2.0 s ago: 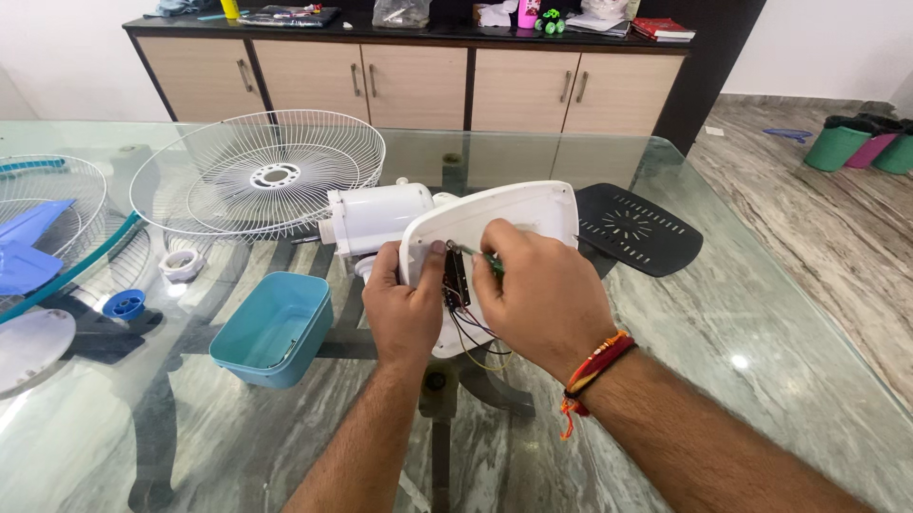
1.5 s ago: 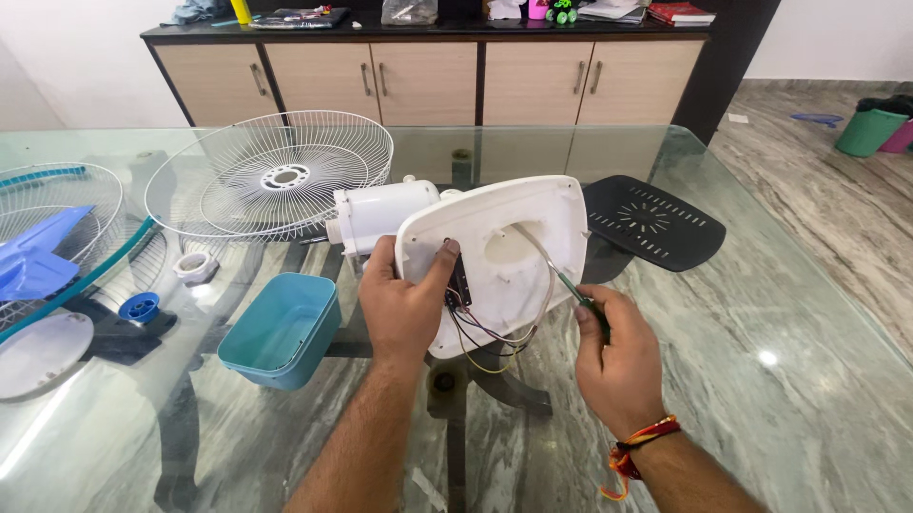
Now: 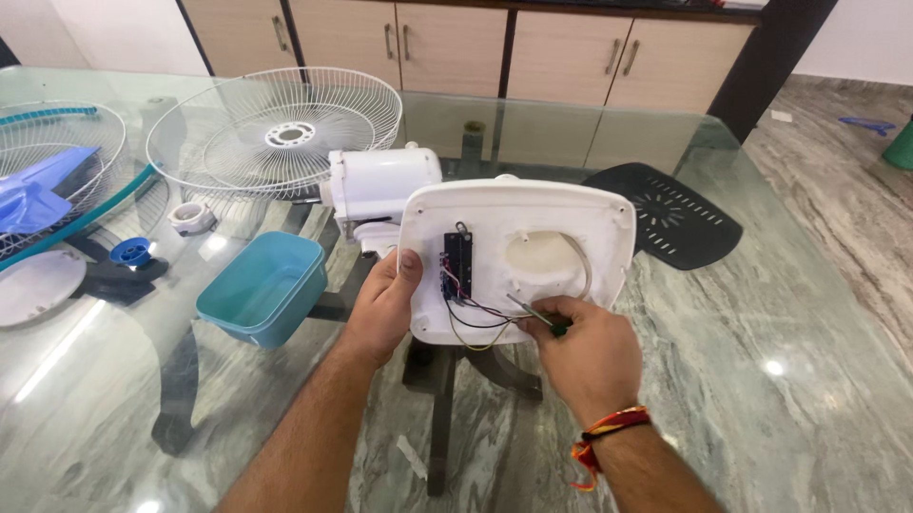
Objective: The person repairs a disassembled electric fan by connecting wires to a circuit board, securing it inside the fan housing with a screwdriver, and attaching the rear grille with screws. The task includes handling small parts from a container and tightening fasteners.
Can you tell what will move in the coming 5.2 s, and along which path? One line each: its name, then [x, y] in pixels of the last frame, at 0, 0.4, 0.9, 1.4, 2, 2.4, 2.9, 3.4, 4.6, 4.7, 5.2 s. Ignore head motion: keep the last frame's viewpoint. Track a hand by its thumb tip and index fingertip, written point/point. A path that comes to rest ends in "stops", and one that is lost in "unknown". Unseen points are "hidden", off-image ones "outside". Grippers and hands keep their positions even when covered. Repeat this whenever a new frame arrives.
white fan base with motor and wiring: [514, 261] [511, 254] [513, 254] [510, 253] [510, 254] [508, 255] [507, 255] [504, 251] [507, 249] stops
green-handled screwdriver: [544, 319] [553, 318] [579, 306] [568, 300] [552, 291] [534, 226] [547, 251] [550, 238] [544, 276] [534, 267] [531, 295]
left hand: [410, 250]/[442, 250] [407, 245]/[441, 246] [410, 241]/[441, 244] [408, 238]/[444, 248] [406, 238]/[444, 248] [423, 251]/[441, 244] [391, 236]/[433, 241] [406, 229]/[433, 238] [419, 231]/[419, 255] [422, 227]/[419, 245] [434, 250]/[423, 219]
right hand: [523, 322]/[538, 310] [531, 312]/[541, 302] [546, 305]/[592, 266] [548, 300]/[547, 262] [531, 292]/[530, 279] [544, 231]/[528, 216] [537, 247]/[537, 222] [538, 231]/[527, 209] [535, 272]/[526, 251] [526, 268]/[521, 250] [535, 294]/[514, 255]

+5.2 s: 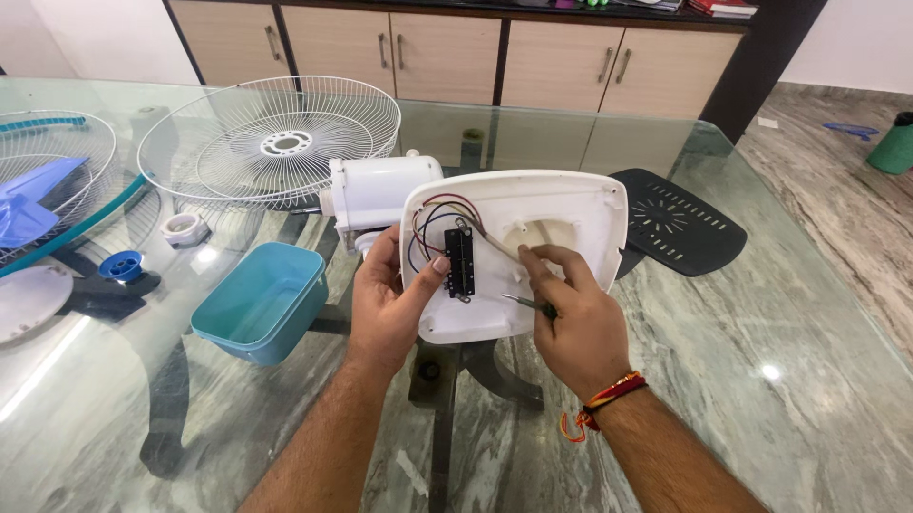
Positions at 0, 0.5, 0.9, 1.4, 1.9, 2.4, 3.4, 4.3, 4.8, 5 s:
green-handled screwdriver: [539, 305] [572, 307] [538, 305] [571, 296] [545, 290] [568, 284] [567, 264] [558, 270] [569, 288] [609, 279]
left hand: [443, 262]/[430, 230] [446, 261]/[434, 236] [434, 243]/[434, 239] [432, 242]/[430, 240] [439, 242]/[442, 245] [439, 240]/[439, 254] [444, 255]/[423, 198] [450, 251]/[426, 191] [453, 249]/[425, 183] [457, 261]/[397, 185]
right hand: [543, 304]/[521, 265] [553, 285]/[558, 246] [535, 305]/[505, 257] [545, 294]/[548, 256] [515, 297]/[525, 300] [513, 283]/[526, 271] [507, 286]/[552, 298] [528, 280]/[536, 273] [535, 293]/[542, 252] [568, 283]/[568, 257]

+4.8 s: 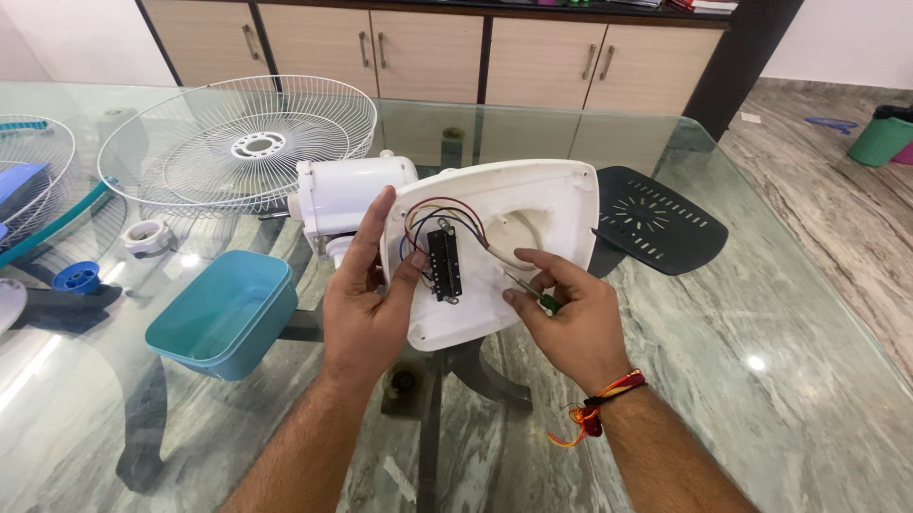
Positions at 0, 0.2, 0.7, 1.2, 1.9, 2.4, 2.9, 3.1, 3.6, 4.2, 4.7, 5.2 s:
white fan base with motor and wiring: [489, 249] [489, 251] [468, 257] [454, 254] [432, 259] [433, 251] stops
green-handled screwdriver: [538, 296] [579, 287] [606, 290] [576, 321] stops
black vented base cover: [651, 218] [651, 218] [651, 218] [651, 218] [655, 268] [679, 366] [695, 351] [704, 320] [629, 319] [492, 246] [466, 250] [442, 257]
left hand: [421, 257]/[388, 188] [425, 269]/[360, 191] [409, 282]/[405, 260] [362, 256]/[374, 249] [331, 258]/[354, 255] [435, 329]/[402, 292] [621, 413]/[623, 389] [630, 393]/[634, 365] [519, 265]/[522, 266] [382, 265]/[362, 263] [370, 256]/[344, 257] [333, 264]/[329, 269]
right hand: [510, 299]/[517, 257] [543, 288]/[543, 261] [599, 301]/[594, 267] [609, 283]/[645, 251] [602, 320]/[613, 309] [627, 354]/[722, 323] [657, 361]/[746, 329] [729, 306]/[766, 309] [666, 282]/[667, 265] [559, 250]/[580, 216] [547, 253]/[567, 221] [527, 257]/[551, 218]

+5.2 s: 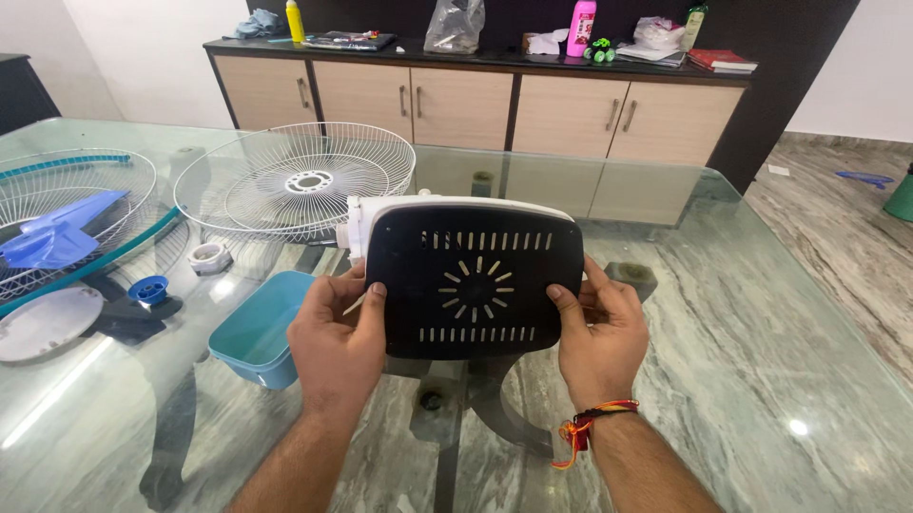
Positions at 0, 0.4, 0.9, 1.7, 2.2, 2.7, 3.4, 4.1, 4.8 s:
white fan base with motor and wiring: [365, 231] [365, 231] [378, 217] [372, 220] [369, 224] [378, 229] [392, 229] stops
black vented base cover: [475, 282] [476, 280] [475, 275] [472, 281] [471, 281] [485, 270] [504, 267] stops
teal plastic parts container: [258, 331] [258, 331] [258, 331] [258, 331] [258, 331] [258, 331] [258, 331] [332, 322] [353, 337]
left hand: [375, 286]/[371, 290] [379, 284]/[373, 291] [382, 279]/[373, 286] [387, 283]/[384, 254] [403, 292]/[385, 252] [413, 304]/[403, 261] [304, 277]/[290, 258] [287, 336]/[304, 285] [309, 340]/[342, 292]
right hand: [552, 290]/[575, 255] [562, 283]/[582, 253] [574, 282]/[583, 271] [561, 287]/[567, 253] [556, 290]/[556, 266] [560, 294]/[610, 270] [497, 337]/[494, 330] [494, 344]/[491, 344] [444, 350]/[439, 340]

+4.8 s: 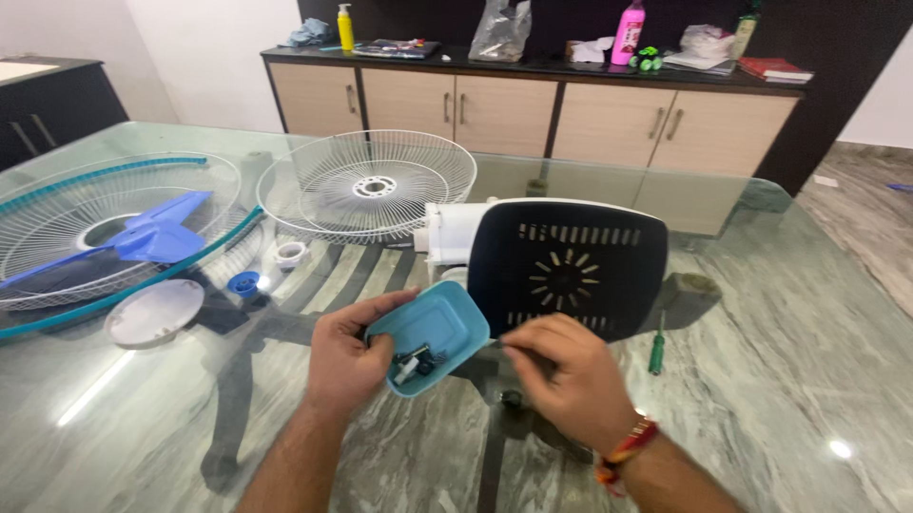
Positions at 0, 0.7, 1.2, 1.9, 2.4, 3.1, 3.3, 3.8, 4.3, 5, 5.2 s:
teal plastic parts container: [427, 338] [411, 340] [414, 336] [388, 338] [384, 343] [392, 348] [388, 350] [391, 353] [399, 342] [416, 342] [416, 342]
left hand: [381, 339]/[410, 295] [379, 342]/[414, 299] [370, 338]/[402, 297] [372, 340]/[407, 299] [381, 336]/[407, 305] [375, 340]/[406, 313] [379, 339]/[406, 312] [377, 343]/[408, 313] [348, 339]/[373, 310] [372, 314]/[378, 299] [453, 317]/[432, 296]
right hand: [512, 353]/[506, 344] [426, 356]/[425, 346] [490, 387]/[495, 363] [424, 361]/[416, 343] [438, 374]/[431, 361] [445, 377]/[438, 373] [434, 371]/[435, 356] [435, 382]/[433, 369] [452, 318]/[439, 319] [559, 364]/[547, 359] [539, 368]/[535, 361]

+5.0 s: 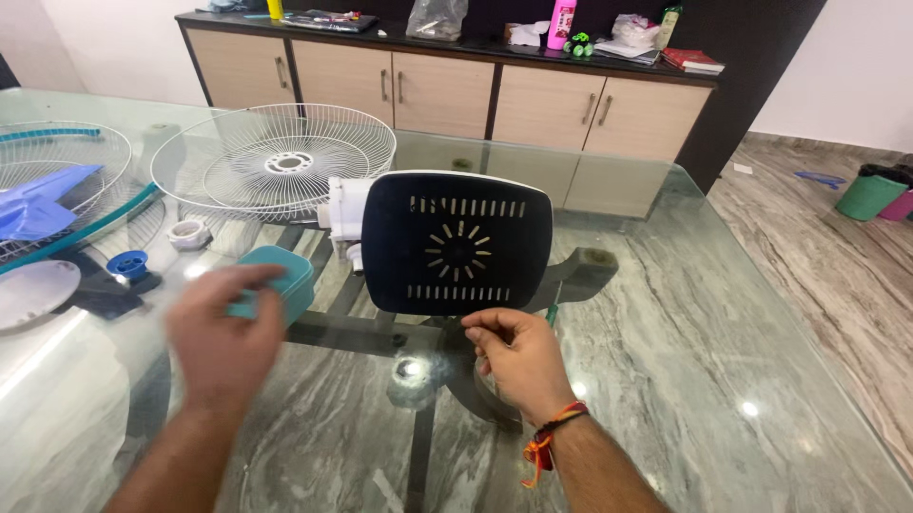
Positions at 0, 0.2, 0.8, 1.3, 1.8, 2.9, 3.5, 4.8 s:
white fan base with motor and wiring: [352, 211] [352, 211] [376, 216] [371, 216] [371, 216] [404, 223] [411, 228] [388, 217]
black vented base cover: [456, 245] [456, 245] [487, 251] [489, 249] [489, 249] [513, 248] [523, 254] [504, 237]
small black rubber foot: [398, 341] [398, 341] [398, 341] [398, 347] [431, 323] [440, 320] [443, 319] [403, 285]
small metal screw: [464, 329] [446, 334] [436, 352] [437, 349] [441, 330] [448, 322] [452, 320] [458, 318]
left hand: [269, 284]/[276, 268] [364, 287]/[342, 265] [409, 297]/[416, 282] [399, 359]/[394, 340] [431, 334]/[435, 315] [431, 299]/[435, 285] [434, 304]/[417, 270] [406, 296]/[406, 278]
right hand: [472, 332]/[462, 327] [450, 335]/[447, 329] [440, 358]/[440, 356] [442, 354]/[443, 352] [449, 339]/[441, 335] [454, 331]/[453, 325] [457, 324]/[454, 324] [461, 323]/[461, 319]

